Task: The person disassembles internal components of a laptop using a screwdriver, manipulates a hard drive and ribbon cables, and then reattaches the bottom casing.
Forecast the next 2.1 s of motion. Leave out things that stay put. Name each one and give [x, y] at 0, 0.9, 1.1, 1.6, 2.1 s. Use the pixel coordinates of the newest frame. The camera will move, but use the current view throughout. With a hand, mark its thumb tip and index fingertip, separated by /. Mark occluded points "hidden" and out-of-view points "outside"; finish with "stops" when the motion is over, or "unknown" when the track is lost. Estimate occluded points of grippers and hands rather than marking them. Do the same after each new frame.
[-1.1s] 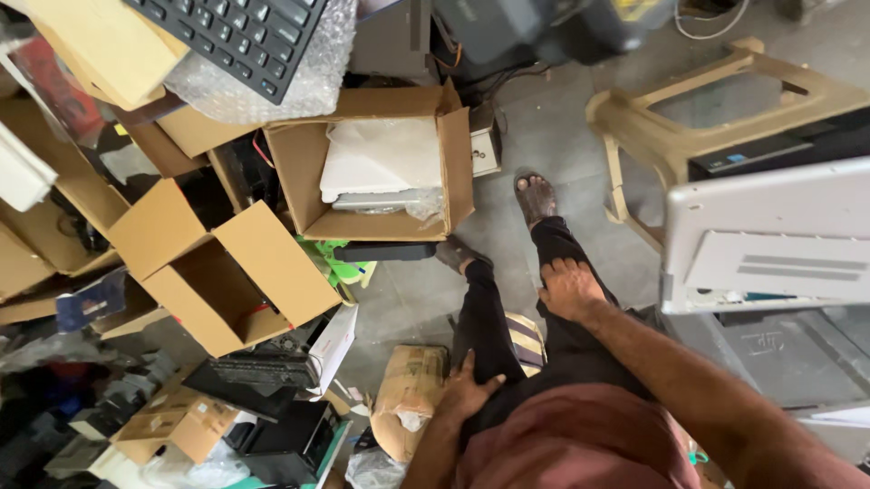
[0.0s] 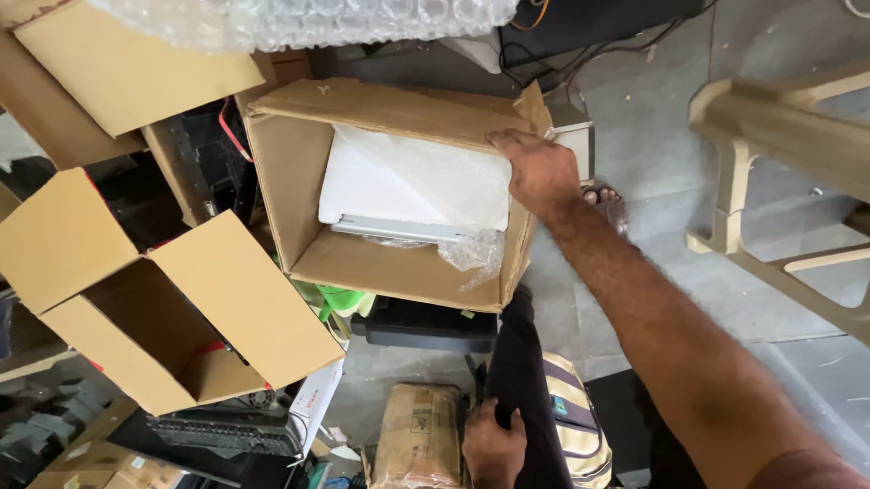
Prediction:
open cardboard box with white foam and bubble wrap inside: [397, 197] [395, 186] [380, 183] [387, 175] [377, 171]
left hand: [516, 411]/[493, 401] [511, 416]/[491, 402] [508, 419]/[490, 404] [497, 415]/[484, 405] [487, 412]/[476, 397]
right hand: [520, 159]/[493, 135] [532, 152]/[515, 117] [523, 149]/[501, 114] [508, 147]/[489, 113] [489, 142]/[471, 110]

